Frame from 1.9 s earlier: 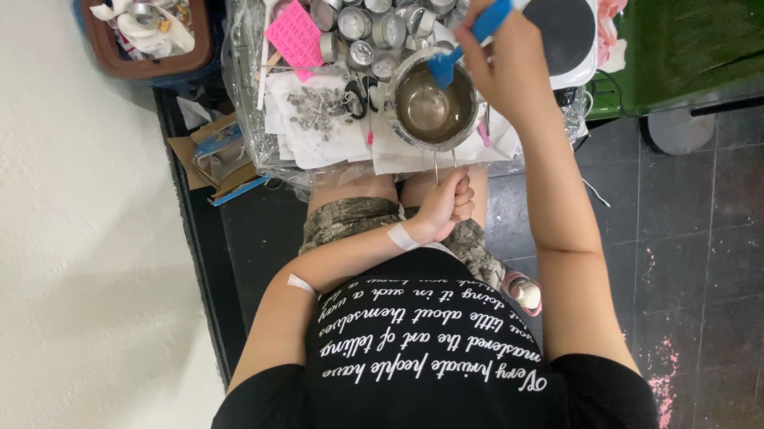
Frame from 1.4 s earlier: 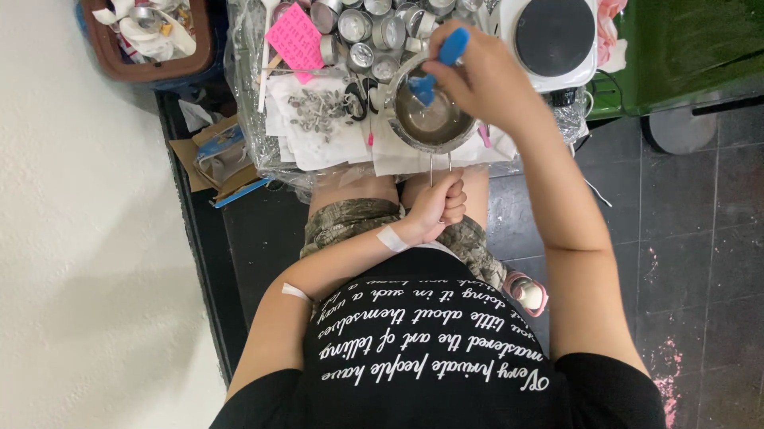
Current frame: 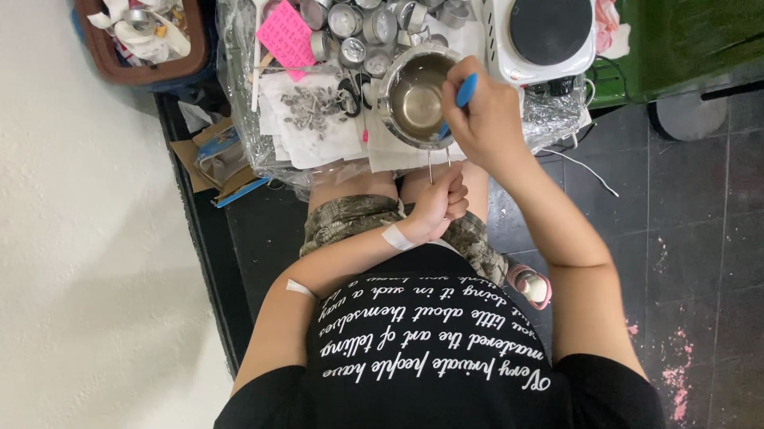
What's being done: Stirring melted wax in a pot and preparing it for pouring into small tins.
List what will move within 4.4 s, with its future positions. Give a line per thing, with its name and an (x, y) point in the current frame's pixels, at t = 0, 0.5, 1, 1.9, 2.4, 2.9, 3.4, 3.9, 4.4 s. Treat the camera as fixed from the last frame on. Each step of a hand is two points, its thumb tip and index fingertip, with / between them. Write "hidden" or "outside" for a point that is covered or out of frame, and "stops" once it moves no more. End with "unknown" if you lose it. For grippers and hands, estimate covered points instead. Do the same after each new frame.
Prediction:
blue silicone spatula: (457, 105) (468, 116) (465, 133) (471, 104) (482, 97) (463, 113) (459, 133) (462, 145) (463, 146)
right hand: (444, 87)/(454, 85) (472, 102)/(483, 108) (473, 124)/(482, 128) (470, 99)/(494, 98) (480, 92)/(502, 90) (462, 106)/(474, 106) (455, 130)/(469, 131) (463, 137)/(472, 140) (467, 132)/(476, 138)

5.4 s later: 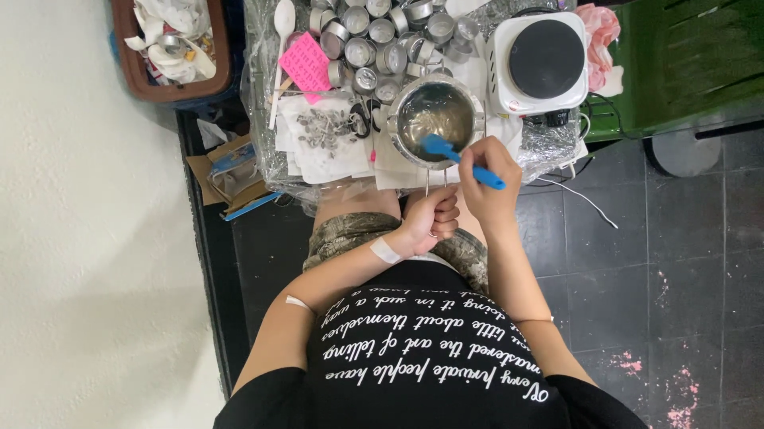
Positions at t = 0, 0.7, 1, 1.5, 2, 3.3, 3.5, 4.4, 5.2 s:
blue silicone spatula: (462, 161) (452, 146) (463, 147) (469, 141) (462, 141) (452, 144) (467, 139) (456, 148) (477, 146)
right hand: (466, 149)/(471, 156) (451, 140)/(461, 148) (468, 135)/(478, 145) (475, 127)/(484, 138) (467, 129)/(476, 139) (457, 133)/(467, 141) (472, 124)/(480, 132) (462, 136)/(472, 145) (484, 134)/(490, 145)

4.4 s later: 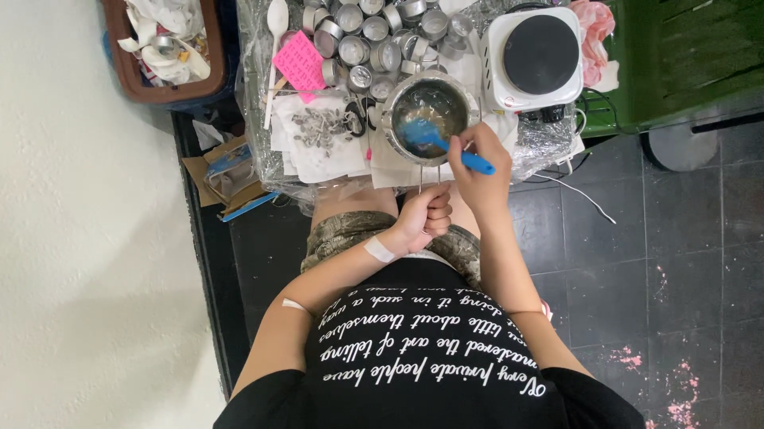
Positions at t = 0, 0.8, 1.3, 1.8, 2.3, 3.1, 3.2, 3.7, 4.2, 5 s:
blue silicone spatula: (449, 148) (471, 145) (465, 144) (456, 141) (453, 140) (472, 163) (461, 170) (464, 174) (454, 173) (464, 146)
steel melting pot with wire handle: (430, 117) (431, 116) (430, 115) (431, 114) (429, 113) (426, 130) stops
left hand: (444, 184)/(427, 206) (442, 183)/(424, 204) (443, 183)/(425, 204) (442, 182)/(423, 202) (440, 182)/(422, 203) (411, 201)/(394, 178) (406, 198)/(395, 181) (406, 199)/(389, 186) (407, 198)/(388, 185) (416, 204)/(407, 199)
right hand: (454, 136)/(465, 145) (477, 134)/(484, 145) (473, 133)/(481, 145) (461, 132)/(471, 140) (459, 129)/(471, 142) (476, 150)/(490, 164) (468, 159)/(483, 172) (469, 167)/(482, 177) (458, 168)/(474, 177) (473, 159)/(496, 147)

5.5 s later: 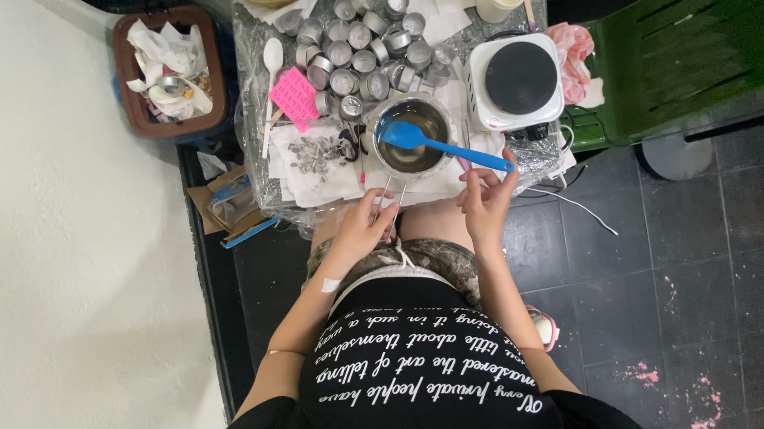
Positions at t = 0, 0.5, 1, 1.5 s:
blue silicone spatula: (448, 148) (451, 156) (461, 154) (439, 132)
left hand: (396, 208)/(393, 200) (408, 221)/(396, 202) (413, 210)/(406, 198) (418, 209)/(411, 195)
right hand: (472, 173)/(506, 150) (471, 180)/(475, 171) (484, 181)/(489, 172) (482, 157)/(484, 147)

